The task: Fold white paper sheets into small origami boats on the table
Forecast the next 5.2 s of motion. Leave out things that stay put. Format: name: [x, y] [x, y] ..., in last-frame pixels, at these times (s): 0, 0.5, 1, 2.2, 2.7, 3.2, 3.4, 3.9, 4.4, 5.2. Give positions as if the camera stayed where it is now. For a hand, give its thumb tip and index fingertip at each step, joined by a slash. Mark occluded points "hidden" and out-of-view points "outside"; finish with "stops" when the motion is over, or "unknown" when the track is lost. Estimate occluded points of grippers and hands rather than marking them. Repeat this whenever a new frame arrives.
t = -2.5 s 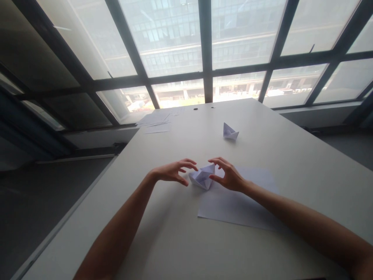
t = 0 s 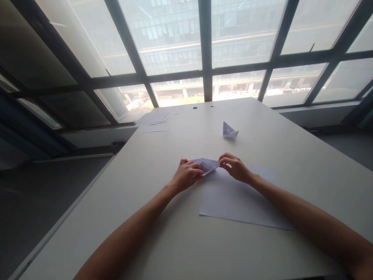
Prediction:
white paper boat: [206, 166] [205, 166] [204, 167] [206, 168] [206, 168] [204, 168] [201, 167] [224, 135] [252, 127] [234, 130]
left hand: [205, 175]/[203, 177] [206, 176]/[203, 179] [198, 175]/[198, 161] [205, 170]/[206, 166] [204, 166]/[204, 168] [206, 161]/[208, 157] [195, 150]/[198, 143] [184, 152]/[187, 150] [188, 153]/[190, 151] [190, 154]/[191, 150]
right hand: [221, 164]/[220, 168] [221, 166]/[221, 169] [220, 165]/[219, 167] [217, 167]/[215, 168] [215, 167]/[214, 167] [214, 168]/[212, 167] [214, 167]/[212, 166] [237, 139]/[237, 137] [260, 129]/[259, 128] [239, 132]/[239, 131]

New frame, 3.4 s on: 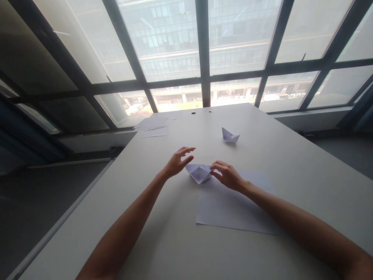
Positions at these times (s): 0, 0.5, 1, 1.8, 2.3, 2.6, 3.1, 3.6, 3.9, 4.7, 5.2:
white paper boat: [199, 173] [221, 142] [249, 133] [231, 135] stops
white paper boat: [230, 137] [230, 137] [230, 137] [230, 137] [215, 132] [216, 132] [217, 133] [215, 136] stops
white paper sheet: [237, 201] [237, 201] [237, 201] [237, 201] [237, 201] [237, 201] [237, 201] [239, 200] [216, 198] [209, 195] [209, 195]
left hand: [193, 157]/[196, 150] [182, 158]/[185, 156] [186, 159]/[188, 157] [188, 160]/[189, 156] [213, 136]/[209, 127] [216, 136]/[216, 135] [219, 135]/[216, 131] [230, 191]/[230, 176] [205, 181]/[211, 174] [201, 174]/[199, 165] [200, 174]/[199, 166]
right hand: [212, 173]/[210, 172] [233, 145]/[234, 144] [256, 135]/[256, 133] [236, 138]/[236, 137] [235, 142]/[243, 130] [233, 142]/[236, 133] [233, 142]/[237, 130] [230, 159]/[225, 156] [219, 178]/[215, 174] [217, 172]/[216, 162] [217, 173]/[217, 162]

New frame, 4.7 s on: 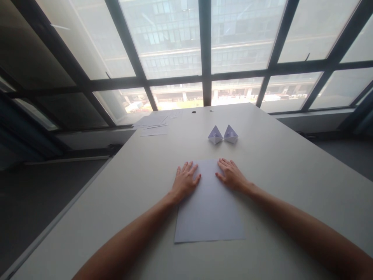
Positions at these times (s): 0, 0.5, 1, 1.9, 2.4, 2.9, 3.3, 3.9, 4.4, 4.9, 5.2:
white paper sheet: [208, 197] [208, 197] [209, 197] [206, 206] [208, 179] [209, 179] [208, 182] [208, 187] [214, 196] [212, 197] [210, 199]
white paper sheet: hidden hidden hidden hidden hidden [237, 180] [231, 177] [223, 172] [236, 187] stops
left hand: [200, 175]/[199, 165] [199, 175]/[199, 166] [199, 175]/[199, 166] [207, 185]/[205, 170] [209, 190]/[210, 177] [210, 192]/[212, 178] [205, 184]/[202, 170] [200, 178]/[200, 166] [204, 185]/[206, 173] [189, 196]/[191, 185] [188, 196]/[191, 185]
right hand: [217, 173]/[216, 162] [217, 174]/[217, 163] [218, 174]/[214, 159] [225, 169]/[223, 166] [231, 158]/[231, 152] [238, 152]/[231, 150] [225, 169]/[217, 156] [210, 204]/[199, 183] [214, 189]/[207, 173] [208, 191]/[202, 176] [202, 195]/[196, 179]

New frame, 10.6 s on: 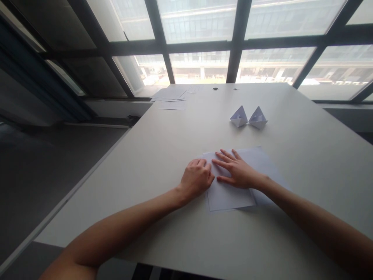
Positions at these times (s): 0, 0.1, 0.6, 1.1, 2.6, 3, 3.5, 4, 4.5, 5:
left hand: [210, 172]/[211, 169] [210, 170]/[210, 169] [210, 172]/[213, 166] [214, 174]/[217, 161] stops

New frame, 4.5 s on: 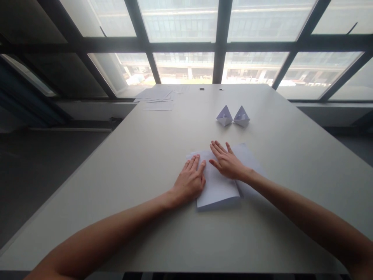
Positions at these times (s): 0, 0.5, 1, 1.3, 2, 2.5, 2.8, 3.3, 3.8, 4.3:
white paper sheet: [216, 179] [216, 176] [216, 176] [217, 176] [216, 177] [217, 175] [217, 177] [220, 163] [217, 162] [216, 163]
left hand: [202, 175]/[206, 162] [203, 175]/[206, 161] [203, 174]/[205, 160] [203, 175]/[206, 162] [202, 174]/[206, 161] [202, 174]/[205, 161] [202, 174]/[206, 161] [201, 162]/[197, 146] [207, 154]/[210, 156] [208, 163]/[210, 163]
right hand: [211, 162]/[210, 145] [231, 189]/[223, 168] [210, 153]/[202, 146] [239, 146]/[230, 143] [227, 135]/[213, 138] [247, 176]/[235, 186] [233, 161]/[232, 160] [231, 161]/[229, 161] [229, 154]/[223, 155] [230, 156]/[225, 159]

